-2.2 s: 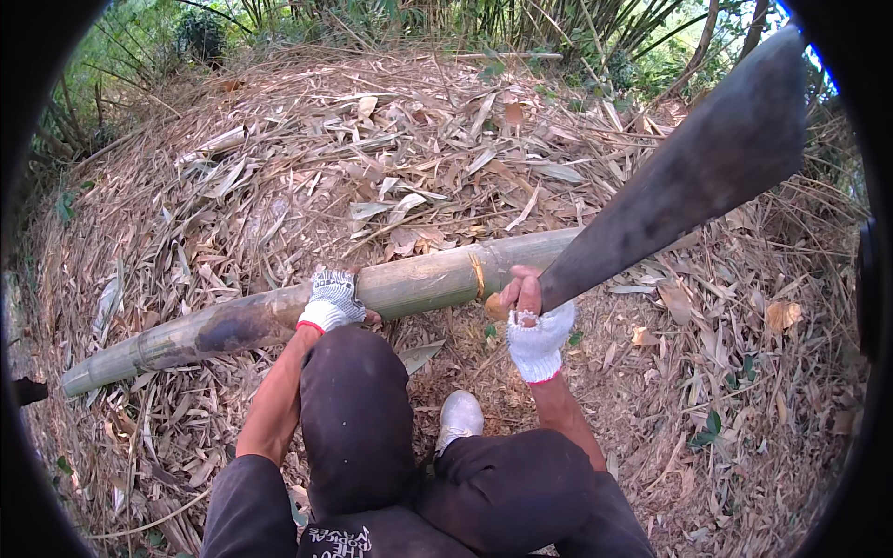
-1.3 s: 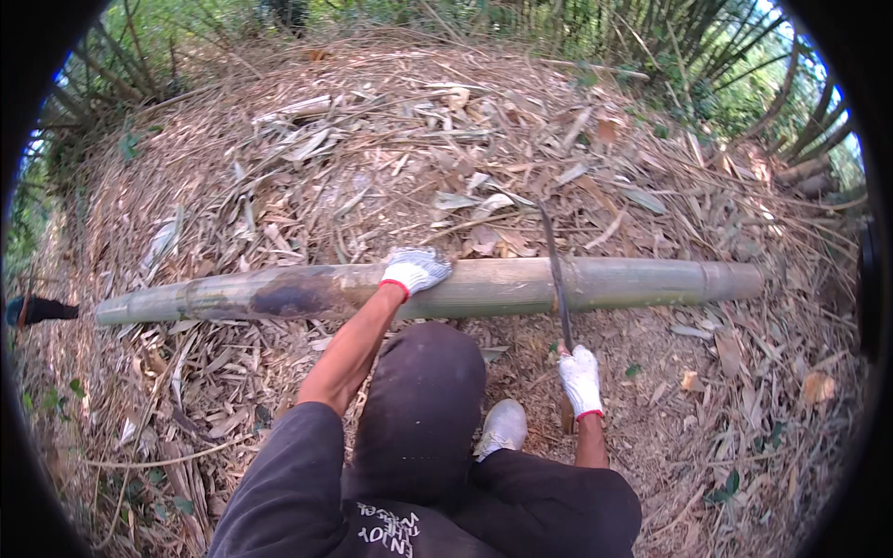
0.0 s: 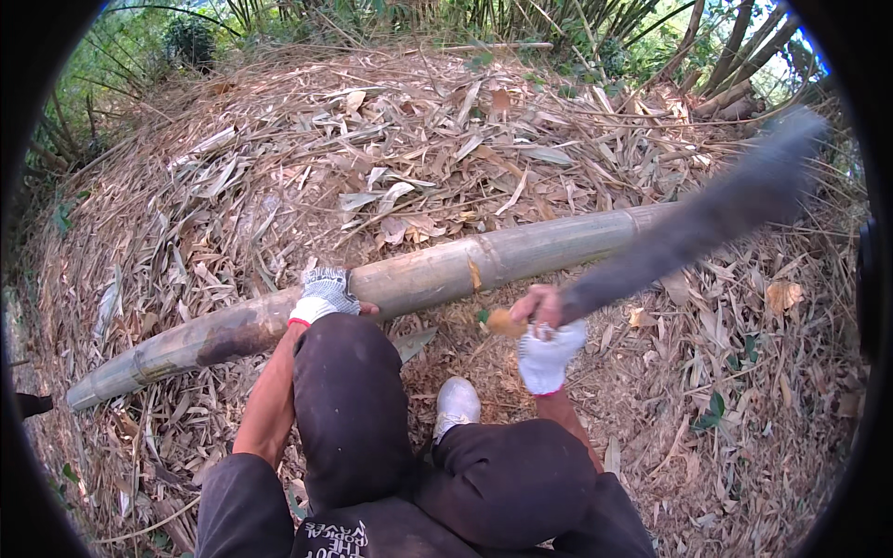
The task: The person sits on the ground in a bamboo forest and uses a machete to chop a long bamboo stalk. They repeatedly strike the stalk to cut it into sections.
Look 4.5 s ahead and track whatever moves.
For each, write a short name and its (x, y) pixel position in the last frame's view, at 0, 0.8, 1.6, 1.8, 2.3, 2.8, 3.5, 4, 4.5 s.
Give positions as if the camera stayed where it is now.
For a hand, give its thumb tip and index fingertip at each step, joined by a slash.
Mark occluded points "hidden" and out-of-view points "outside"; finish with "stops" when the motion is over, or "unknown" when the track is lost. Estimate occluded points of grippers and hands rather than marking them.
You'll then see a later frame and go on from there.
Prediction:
machete with wooden handle: (642, 261) (479, 280) (575, 210) (482, 283) (658, 266) (626, 221) (614, 242) (483, 281) (573, 214)
left hand: (373, 311)/(349, 275) (366, 314)/(342, 272) (373, 304)/(345, 276) (380, 305)/(352, 273) (368, 311)/(345, 268) (372, 306)/(346, 274) (372, 308)/(345, 272) (360, 255)/(340, 267) (371, 294)/(339, 282)
right hand: (531, 299)/(525, 290) (481, 323)/(488, 338) (516, 271)/(511, 260) (492, 331)/(500, 335) (535, 281)/(522, 272) (537, 270)/(519, 273) (526, 282)/(514, 283) (487, 324)/(486, 337) (518, 290)/(515, 294)

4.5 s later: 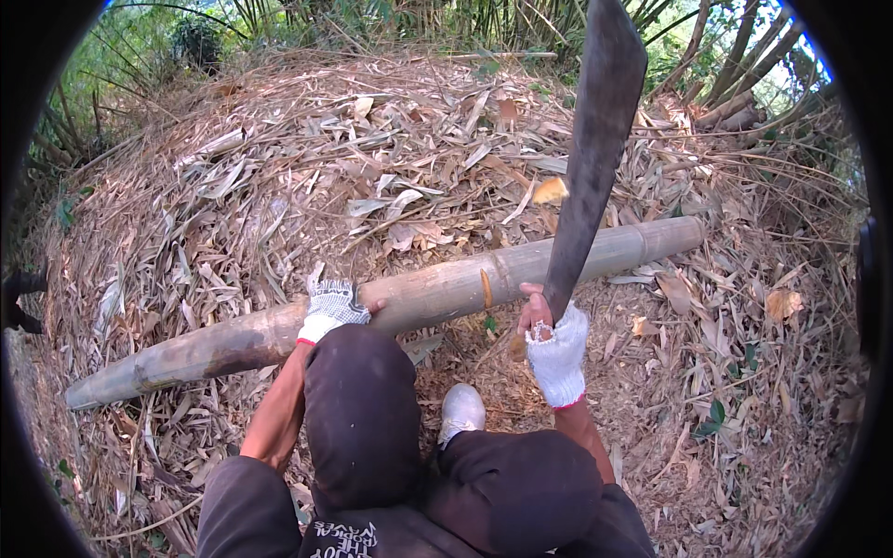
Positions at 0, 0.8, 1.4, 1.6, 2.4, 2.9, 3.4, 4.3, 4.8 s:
machete with wooden handle: (579, 223) (495, 299) (502, 299) (503, 269) (590, 249) (678, 255) (516, 265) (653, 305) (481, 288)
right hand: (525, 297)/(521, 301) (512, 337)/(518, 340) (511, 345)/(519, 352) (514, 323)/(518, 333) (514, 322)/(509, 316) (583, 309)/(571, 290) (516, 324)/(510, 335) (548, 326)/(536, 327) (491, 327)/(499, 338)

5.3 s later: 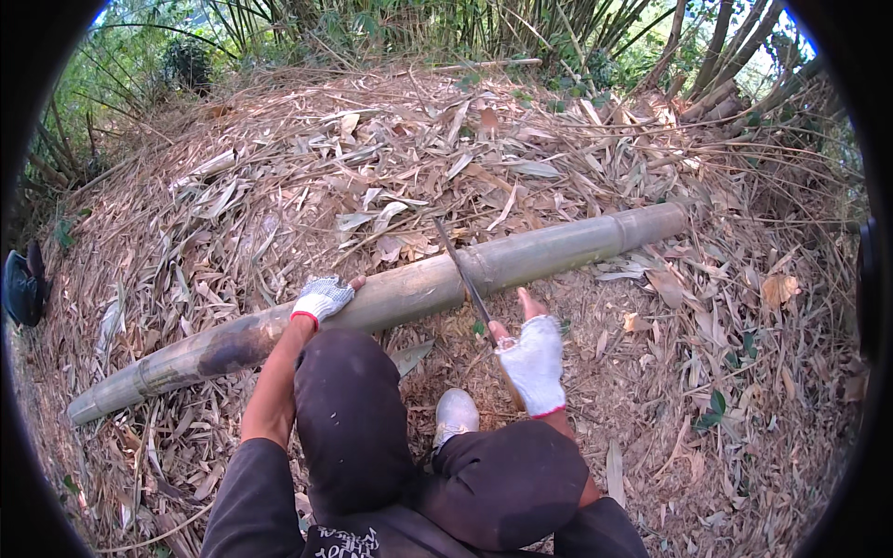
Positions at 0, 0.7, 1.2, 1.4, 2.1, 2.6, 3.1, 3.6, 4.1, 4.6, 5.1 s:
machete with wooden handle: (473, 293) (503, 280) (479, 292) (472, 291) (486, 294) (497, 318) (521, 355) (552, 407) (550, 321) (495, 258) (497, 266)
long thick bamboo stalk: (384, 299) (397, 293) (392, 298) (384, 300) (391, 304) (391, 312) (408, 327) (422, 361) (413, 359) (379, 305) (375, 306)
left hand: (366, 281)/(341, 290) (372, 273)/(349, 284) (368, 274)/(348, 285) (368, 274)/(349, 287) (370, 280)/(351, 290) (375, 303)/(345, 299) (366, 310)/(361, 308) (377, 333)/(374, 357) (365, 334)/(352, 349) (357, 284)/(341, 289) (345, 342)/(340, 293)
right hand: (499, 329)/(518, 300) (502, 326)/(502, 329) (505, 343)/(519, 326) (500, 340)/(525, 311) (496, 332)/(508, 336) (512, 373)/(520, 376) (520, 428)/(514, 418) (548, 474)/(545, 469) (510, 368)/(511, 371) (471, 295)/(476, 300) (497, 304)/(502, 315)

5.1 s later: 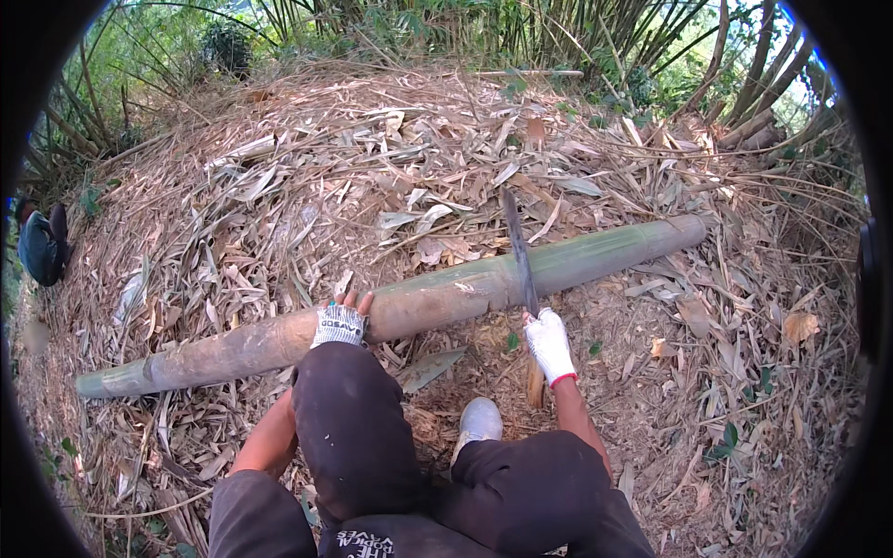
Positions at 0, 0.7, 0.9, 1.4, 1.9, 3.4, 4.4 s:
machete with wooden handle: (526, 276) (535, 263) (501, 294) (499, 298) (497, 294) (638, 268) (499, 266)
long thick bamboo stalk: (400, 308) (397, 291) (404, 287) (402, 288) (398, 289) stops
left hand: (367, 341)/(366, 293) (363, 332)/(360, 272) (366, 323)/(362, 265) (366, 325)/(363, 271) (366, 320)/(363, 264) (359, 332)/(344, 273) (359, 328)/(345, 272)
right hand: (523, 315)/(527, 325) (510, 334)/(510, 335) (504, 349)/(510, 351) (499, 345)/(505, 347) (500, 335)/(510, 345) (540, 305)/(528, 305) (500, 320)/(494, 335)

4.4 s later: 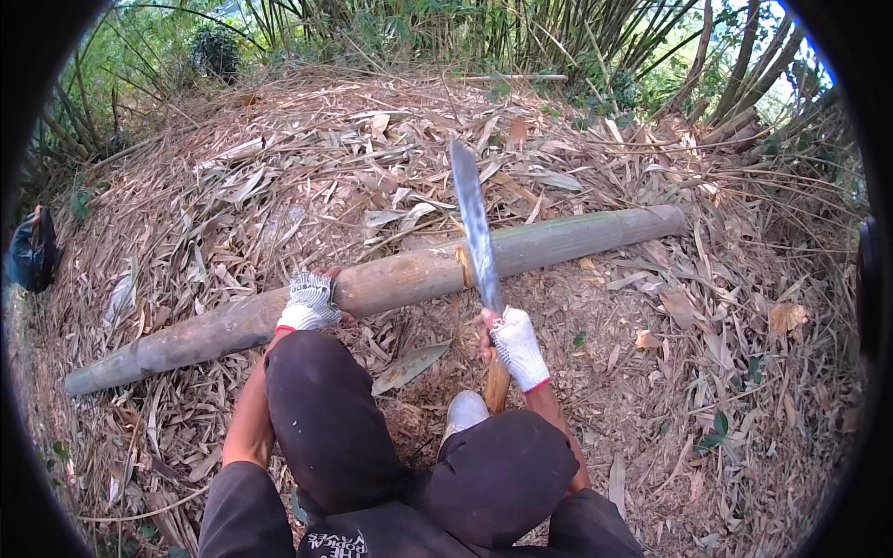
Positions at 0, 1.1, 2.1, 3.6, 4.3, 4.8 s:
machete with wooden handle: (483, 258) (476, 283) (474, 282) (521, 230) (583, 209) (479, 254)
right hand: (484, 310)/(479, 325) (482, 329)/(489, 335) (487, 333)/(493, 337) (502, 287)/(501, 294) (513, 279)/(497, 272) (480, 307)/(481, 323)

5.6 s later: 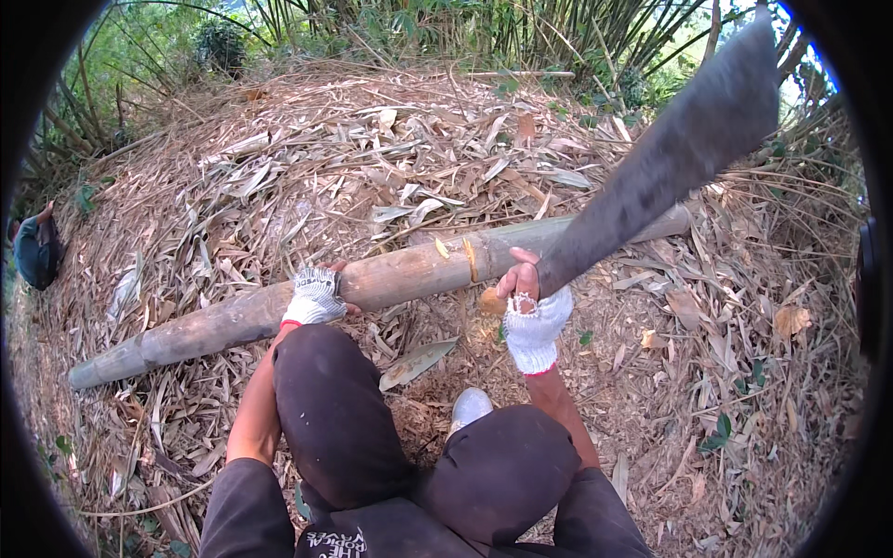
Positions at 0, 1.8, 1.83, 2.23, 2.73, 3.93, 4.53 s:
machete with wooden handle: (614, 216) (525, 203) (536, 197) (485, 277) (495, 301) (525, 251) (509, 277)
long thick bamboo stalk: (385, 279) (387, 277) (385, 277) (388, 279) (389, 290) (397, 310) (402, 308)
left hand: (359, 314)/(343, 261) (360, 313)/(345, 261) (360, 313)/(344, 261) (362, 306)/(347, 262) (371, 293)/(344, 273) (374, 341)/(351, 291) (372, 352)/(357, 295)
right hand: (512, 271)/(505, 261) (504, 274)/(498, 278) (508, 268)/(502, 269) (493, 331)/(499, 336) (504, 351)/(514, 360) (508, 325)/(504, 324) (506, 333)/(511, 341)

